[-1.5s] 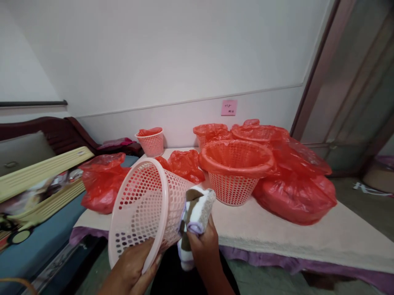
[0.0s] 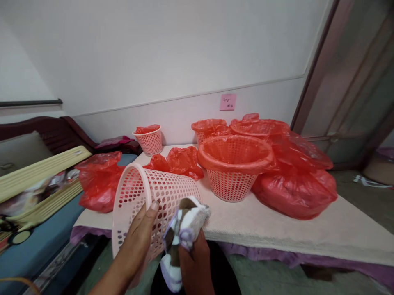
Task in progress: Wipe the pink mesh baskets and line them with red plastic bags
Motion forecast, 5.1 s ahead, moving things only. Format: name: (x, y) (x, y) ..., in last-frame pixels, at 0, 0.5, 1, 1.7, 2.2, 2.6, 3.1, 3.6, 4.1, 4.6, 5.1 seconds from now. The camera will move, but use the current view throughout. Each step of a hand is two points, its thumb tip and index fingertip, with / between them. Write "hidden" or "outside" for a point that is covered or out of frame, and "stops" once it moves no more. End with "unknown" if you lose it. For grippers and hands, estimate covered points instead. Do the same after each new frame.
pink mesh basket: (154, 209) (152, 207) (151, 209) (153, 202) (153, 208) (154, 207) (151, 206) (151, 206) (147, 204) (146, 207) (145, 209)
striped cleaning cloth: (183, 234) (185, 232) (197, 222) (178, 226) (170, 239) (184, 231) (193, 223) (202, 212) (188, 218) (194, 221) (187, 238)
left hand: (156, 203)/(165, 199) (167, 202)/(181, 199) (150, 269)/(166, 250) (152, 207)/(157, 208) (163, 190)/(168, 191) (172, 189)/(178, 194) (151, 264)/(163, 245) (159, 224)/(162, 216) (168, 202)/(169, 212) (175, 208)/(173, 215) (177, 191)/(180, 191)
right hand: (180, 249)/(180, 222) (169, 256)/(179, 230) (191, 219)/(193, 201) (171, 253)/(167, 229) (156, 273)/(166, 239) (167, 255)/(179, 227) (185, 222)/(187, 203) (200, 216)/(199, 202) (179, 229)/(190, 206) (191, 217)/(195, 201) (182, 226)/(183, 213)

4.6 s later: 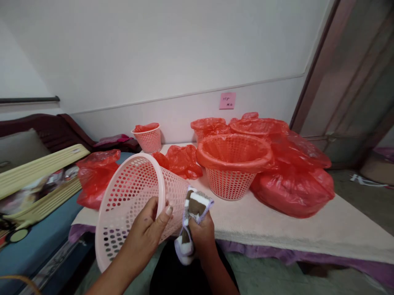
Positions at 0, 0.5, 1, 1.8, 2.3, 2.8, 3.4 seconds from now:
pink mesh basket: (145, 205) (143, 207) (145, 209) (145, 206) (152, 204) (156, 197) (156, 209)
striped cleaning cloth: (193, 219) (185, 236) (191, 231) (191, 225) (201, 219) (172, 243) (201, 222)
left hand: (174, 206)/(172, 213) (176, 189)/(179, 189) (184, 191)/(196, 191) (157, 258)/(173, 243) (156, 215)/(159, 219) (167, 187)/(170, 191) (163, 267)/(173, 238)
right hand: (190, 215)/(194, 199) (181, 224)/(182, 211) (171, 246)/(186, 217) (184, 225)/(188, 207) (195, 216)/(201, 203) (149, 263)/(166, 237) (185, 225)/(187, 210)

